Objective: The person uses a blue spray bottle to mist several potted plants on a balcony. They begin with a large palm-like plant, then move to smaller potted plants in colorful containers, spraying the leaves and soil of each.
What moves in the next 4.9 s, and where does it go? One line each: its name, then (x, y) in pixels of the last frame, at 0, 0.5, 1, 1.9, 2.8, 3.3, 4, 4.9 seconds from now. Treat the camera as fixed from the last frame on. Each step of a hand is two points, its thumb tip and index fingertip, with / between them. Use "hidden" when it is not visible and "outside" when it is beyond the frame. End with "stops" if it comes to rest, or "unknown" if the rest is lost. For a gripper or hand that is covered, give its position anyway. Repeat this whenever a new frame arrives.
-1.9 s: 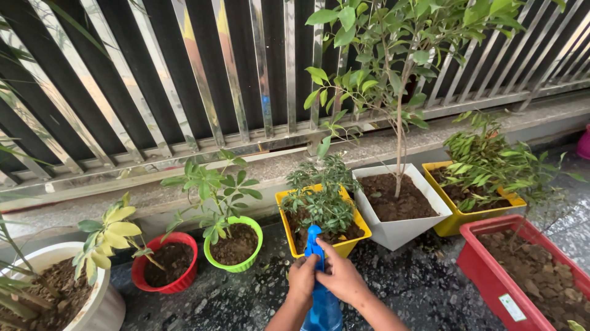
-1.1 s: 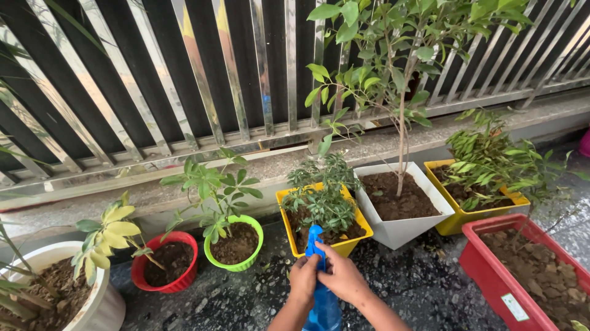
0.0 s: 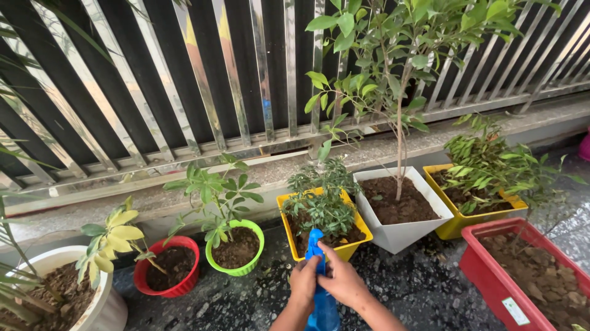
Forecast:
blue spray bottle: (322, 296) (322, 296) (317, 296) (321, 295) (259, 305) stops
left hand: (316, 257)/(319, 260) (315, 256)/(319, 259) (316, 259)/(319, 260) (315, 251)/(321, 259) (247, 256)/(254, 259) (243, 257)/(252, 263) (245, 256)/(253, 262) (249, 256)/(256, 259)
right hand: (318, 278)/(319, 242) (318, 279)/(318, 242) (317, 279)/(319, 243) (318, 281)/(319, 243) (260, 319)/(258, 278) (255, 319)/(253, 279) (251, 321)/(253, 281) (249, 317)/(252, 277)

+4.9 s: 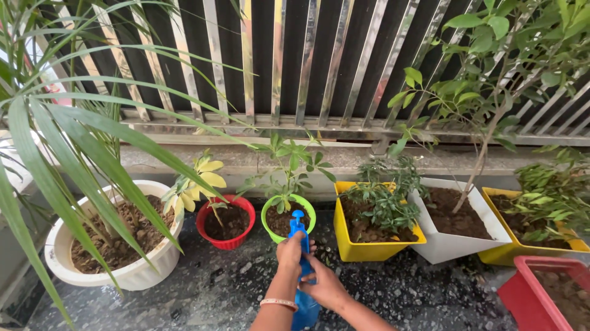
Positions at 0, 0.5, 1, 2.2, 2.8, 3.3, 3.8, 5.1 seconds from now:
blue spray bottle: (304, 277) (304, 276) (302, 275) (354, 271) (365, 274) (369, 274) (368, 274) (370, 279)
left hand: (302, 232)/(306, 236) (301, 231)/(305, 238) (300, 232)/(304, 237) (365, 237)/(358, 247) (378, 270)/(372, 241) (384, 284)/(369, 239) (388, 290)/(370, 240) (394, 292)/(370, 247)
right hand: (298, 285)/(303, 251) (299, 286)/(302, 253) (300, 287)/(303, 253) (372, 230)/(359, 249) (376, 234)/(365, 240) stops

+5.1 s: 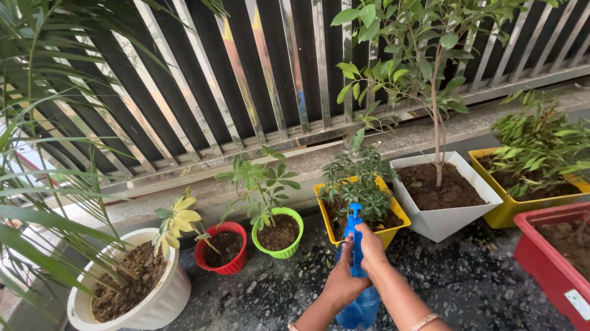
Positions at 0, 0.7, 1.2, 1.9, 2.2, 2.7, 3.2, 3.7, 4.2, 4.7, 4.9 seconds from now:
blue spray bottle: (357, 272) (358, 270) (358, 268) (357, 267) (358, 269) (356, 269) (346, 273) (312, 274) stops
left hand: (374, 280)/(349, 241) (372, 281)/(346, 241) (373, 281)/(348, 241) (374, 280)/(349, 241) (372, 281)/(352, 244) (363, 283)/(348, 245) (336, 252)/(335, 265) (309, 235)/(301, 249) (310, 239)/(300, 248) stops
right hand: (357, 223)/(351, 233) (358, 224)/(352, 234) (359, 222)/(353, 234) (358, 223)/(352, 233) (359, 224)/(352, 234) (359, 223)/(354, 236) (345, 232)/(341, 245) (307, 235)/(305, 246) (303, 238)/(301, 247) stops

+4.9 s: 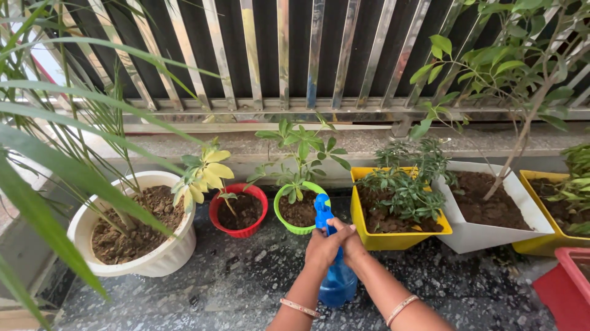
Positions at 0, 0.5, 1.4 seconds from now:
blue spray bottle: (335, 257) (355, 261) (421, 281)
left hand: (352, 227)/(326, 231) (379, 242)/(356, 236) (446, 279)/(425, 264)
right hand: (331, 221)/(325, 228) (366, 222)/(357, 233) (439, 237)/(422, 246)

